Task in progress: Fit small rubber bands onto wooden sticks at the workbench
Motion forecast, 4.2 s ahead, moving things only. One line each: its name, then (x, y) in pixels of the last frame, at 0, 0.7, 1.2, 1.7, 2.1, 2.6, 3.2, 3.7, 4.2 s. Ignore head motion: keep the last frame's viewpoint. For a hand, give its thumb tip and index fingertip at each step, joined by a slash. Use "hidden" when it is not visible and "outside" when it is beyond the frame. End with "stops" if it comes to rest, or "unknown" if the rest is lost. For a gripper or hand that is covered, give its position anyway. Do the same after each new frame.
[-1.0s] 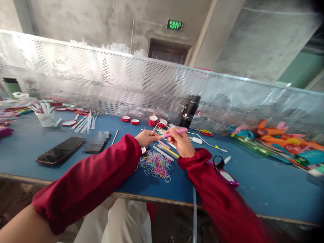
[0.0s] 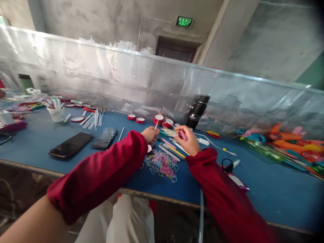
pink marker pen: (183, 134) (186, 138) (184, 137) (183, 133) (187, 126) (175, 139) (176, 140) stops
flat wooden stick: (156, 126) (166, 135) (167, 136) (168, 132) (160, 126) (160, 128) stops
left hand: (163, 132)/(161, 133) (172, 137)/(174, 142) (175, 142)/(177, 144) (171, 138)/(168, 143) (166, 130)/(166, 135) (169, 133)/(169, 135) (167, 136)/(171, 139) stops
right hand: (174, 137)/(176, 131) (172, 135)/(177, 133) (171, 137)/(176, 133) (171, 133)/(178, 130) (180, 120)/(176, 118) (168, 132)/(167, 131) (167, 133)/(168, 135) stops

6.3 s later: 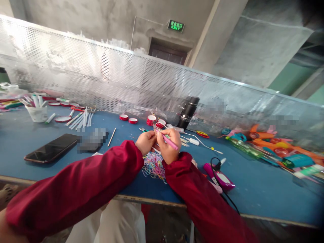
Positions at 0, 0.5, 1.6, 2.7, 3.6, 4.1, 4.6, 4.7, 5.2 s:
left hand: (160, 136)/(164, 138) (160, 135)/(163, 138) (161, 136)/(164, 139) (160, 136)/(163, 138) (161, 136)/(162, 137) (161, 136)/(161, 138) (158, 136)/(160, 138) (157, 135)/(158, 137) (155, 132)/(156, 136)
right hand: (159, 133)/(161, 135) (161, 133)/(162, 135) (159, 133)/(160, 136) (159, 133)/(161, 136) (159, 133)/(162, 136) (159, 133)/(161, 136) (161, 132)/(163, 133) (163, 131)/(162, 128) (158, 132)/(161, 128)

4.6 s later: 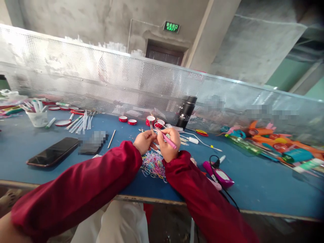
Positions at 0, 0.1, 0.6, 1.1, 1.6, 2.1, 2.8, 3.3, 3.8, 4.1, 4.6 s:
pink marker pen: (168, 140) (168, 139) (167, 137) (166, 138) (165, 138) (165, 139) (162, 138) (162, 136) (163, 137) (163, 137) (166, 139)
right hand: (160, 132)/(162, 133) (161, 131)/(161, 128) (157, 132)/(160, 128) (156, 134)/(160, 129) (155, 133)/(159, 128) (155, 134)/(158, 129) (154, 132)/(156, 126) (155, 131)/(156, 126) (154, 133)/(155, 127) (154, 133)/(156, 127) (159, 132)/(159, 128)

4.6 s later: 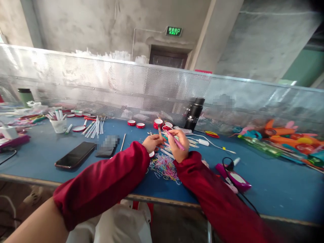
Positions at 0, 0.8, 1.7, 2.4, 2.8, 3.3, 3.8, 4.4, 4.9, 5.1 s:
right hand: (169, 135)/(169, 132) (166, 136)/(166, 137) (166, 136)/(166, 135) (167, 138)/(169, 138) stops

